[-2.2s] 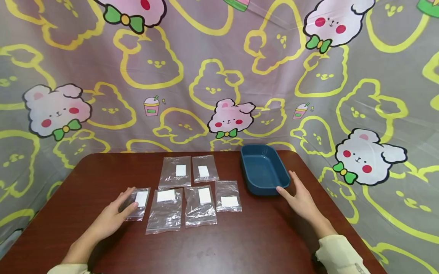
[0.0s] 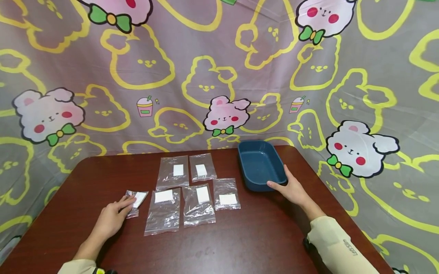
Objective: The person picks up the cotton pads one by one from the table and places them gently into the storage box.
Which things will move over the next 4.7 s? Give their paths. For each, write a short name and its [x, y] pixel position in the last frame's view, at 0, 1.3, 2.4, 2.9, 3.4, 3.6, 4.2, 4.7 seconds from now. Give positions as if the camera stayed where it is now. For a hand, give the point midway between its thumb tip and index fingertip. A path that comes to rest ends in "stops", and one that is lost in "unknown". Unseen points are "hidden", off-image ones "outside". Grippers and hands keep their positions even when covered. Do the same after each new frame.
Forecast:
small clear bag with white cotton pad: [136, 202] [136, 183] [135, 176] [148, 175] [160, 175] [164, 175] [179, 171] [191, 169]
left hand: [133, 203] [131, 183] [129, 175] [144, 174] [156, 174] [161, 173] [175, 170] [189, 169]

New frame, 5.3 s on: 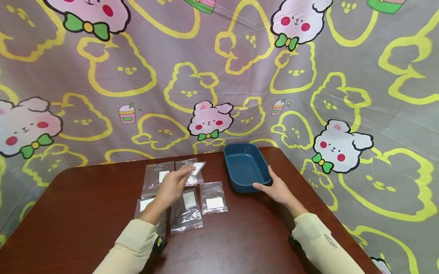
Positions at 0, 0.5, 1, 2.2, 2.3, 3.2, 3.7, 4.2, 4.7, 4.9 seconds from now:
small clear bag with white cotton pad: [194, 171] [209, 170] [226, 170] [245, 169] [247, 169] [241, 179] stops
left hand: [193, 171] [207, 170] [225, 168] [246, 168] [247, 167] [244, 171] [224, 173] [192, 179] [172, 186] [166, 189]

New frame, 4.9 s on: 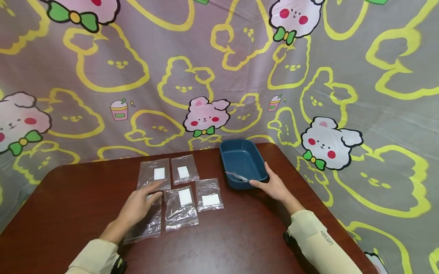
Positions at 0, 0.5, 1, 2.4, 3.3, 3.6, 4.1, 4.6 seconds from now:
large clear bag with white cotton pad: [147, 221] [147, 221] [147, 221] [146, 220] [148, 219] [146, 218] [140, 210] [134, 196]
left hand: [161, 187] [158, 200] [159, 204] [155, 204] [155, 202] [153, 199] [144, 188] [136, 173]

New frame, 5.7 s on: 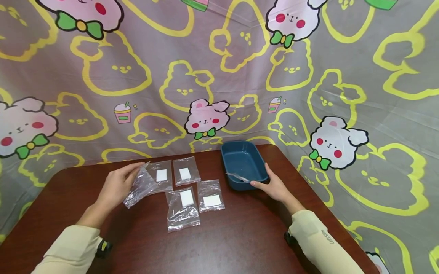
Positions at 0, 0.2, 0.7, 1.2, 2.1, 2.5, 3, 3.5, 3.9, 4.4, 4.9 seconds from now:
large clear bag with white cotton pad: [140, 186] [145, 185] [162, 181] [185, 176] [220, 166] [238, 168] [244, 171] [242, 183] stops
left hand: [141, 167] [145, 166] [164, 163] [188, 159] [226, 150] [244, 153] [252, 155] [251, 156] [246, 157] [230, 160] [207, 171]

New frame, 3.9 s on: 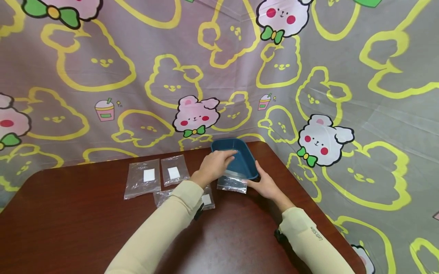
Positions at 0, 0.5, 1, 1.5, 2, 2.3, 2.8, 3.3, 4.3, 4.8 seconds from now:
medium clear bag with white cotton pad: [163, 198] [163, 198] [163, 198] [163, 198] [163, 198] [163, 198] [170, 210] stops
left hand: [236, 156] [220, 159] [197, 170] [175, 182] [168, 191] [173, 196] [173, 200] stops

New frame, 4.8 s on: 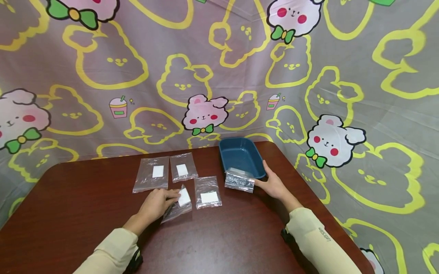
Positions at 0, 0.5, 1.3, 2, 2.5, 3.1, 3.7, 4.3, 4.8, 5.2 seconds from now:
medium clear bag with white cotton pad: [178, 204] [177, 202] [173, 188] [164, 183] [175, 181] [200, 176] [228, 169] [244, 166] [245, 168] [244, 170]
left hand: [179, 197] [179, 194] [174, 179] [164, 174] [175, 174] [200, 166] [228, 161] [243, 159] stops

